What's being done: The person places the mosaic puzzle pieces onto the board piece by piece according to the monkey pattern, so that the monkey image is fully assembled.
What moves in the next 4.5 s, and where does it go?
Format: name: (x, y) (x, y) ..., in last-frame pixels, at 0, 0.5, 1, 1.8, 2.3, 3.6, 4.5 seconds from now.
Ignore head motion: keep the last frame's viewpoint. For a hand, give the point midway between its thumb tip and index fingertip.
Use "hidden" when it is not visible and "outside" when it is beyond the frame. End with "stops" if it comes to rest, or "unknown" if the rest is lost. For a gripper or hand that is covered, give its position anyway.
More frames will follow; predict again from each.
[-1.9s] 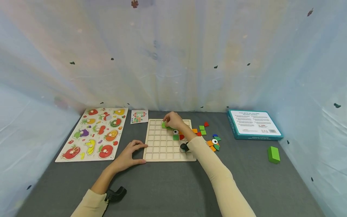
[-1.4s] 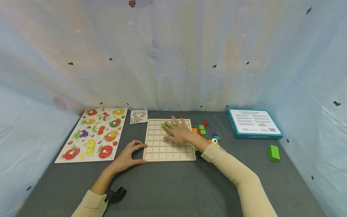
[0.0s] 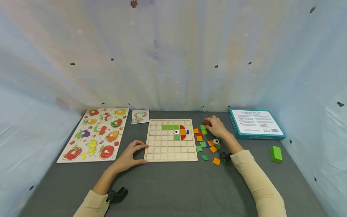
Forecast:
red quarter-circle tile: (207, 124) (208, 124) (208, 127) (174, 120) (168, 122) (159, 128) (159, 127)
right hand: (202, 123) (203, 124) (206, 126) (170, 117) (165, 121) (155, 134) (211, 140)

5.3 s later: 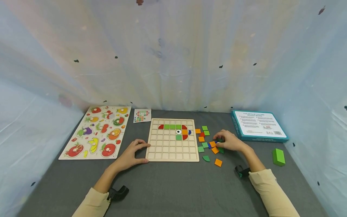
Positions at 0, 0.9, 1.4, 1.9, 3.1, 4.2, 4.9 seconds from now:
orange square tile: (213, 144) (168, 129) (161, 130) stops
blue semicircle tile: (217, 136) (217, 136) (217, 136) (217, 136) (217, 136) (215, 138) (179, 133)
round white eye tile: (219, 143) (219, 143) (219, 143) (219, 143) (218, 144) (225, 146) (225, 146)
right hand: (212, 144) (165, 129) (158, 129) (157, 138) (216, 145) (212, 140) (172, 131)

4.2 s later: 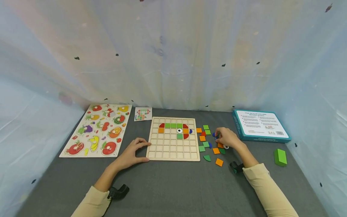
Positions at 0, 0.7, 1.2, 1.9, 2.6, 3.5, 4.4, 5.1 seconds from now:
blue semicircle tile: (216, 137) (181, 133) (156, 129) stops
right hand: (213, 140) (173, 130) (153, 129) (151, 133) (153, 139) (216, 140) (215, 144) (226, 153)

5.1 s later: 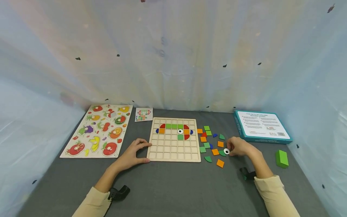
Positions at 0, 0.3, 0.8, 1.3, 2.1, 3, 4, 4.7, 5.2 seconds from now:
round white eye tile: (227, 151) (225, 151) (223, 144) (177, 132) (167, 131) stops
right hand: (227, 154) (222, 153) (218, 145) (173, 132) (165, 135) (210, 133) (208, 134) (208, 135) (215, 136)

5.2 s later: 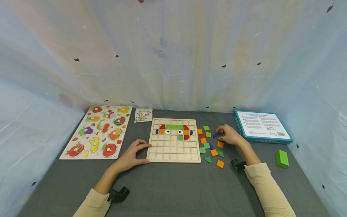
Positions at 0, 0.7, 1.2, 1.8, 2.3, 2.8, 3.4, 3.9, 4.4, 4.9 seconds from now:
light green square tile: (208, 134) (208, 134) (182, 133) (168, 136) stops
red quarter-circle tile: (203, 136) (203, 136) (203, 136) (203, 136) (203, 136) (203, 135) (172, 136) (161, 138) stops
right hand: (215, 136) (205, 136) (180, 131) (165, 138) (173, 140) (199, 137) (168, 134) (157, 137) (153, 151) (155, 151)

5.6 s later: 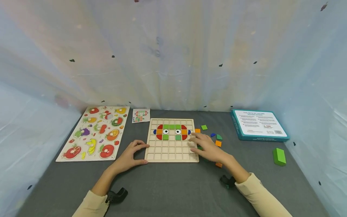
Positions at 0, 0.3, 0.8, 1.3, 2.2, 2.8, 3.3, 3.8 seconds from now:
orange square tile: (218, 143) (218, 143) (218, 143) (218, 143) (218, 143) (218, 145) (218, 144) (182, 139)
right hand: (187, 146) (204, 142) (211, 145) (214, 144) (212, 143) (213, 141) (216, 145) (180, 139)

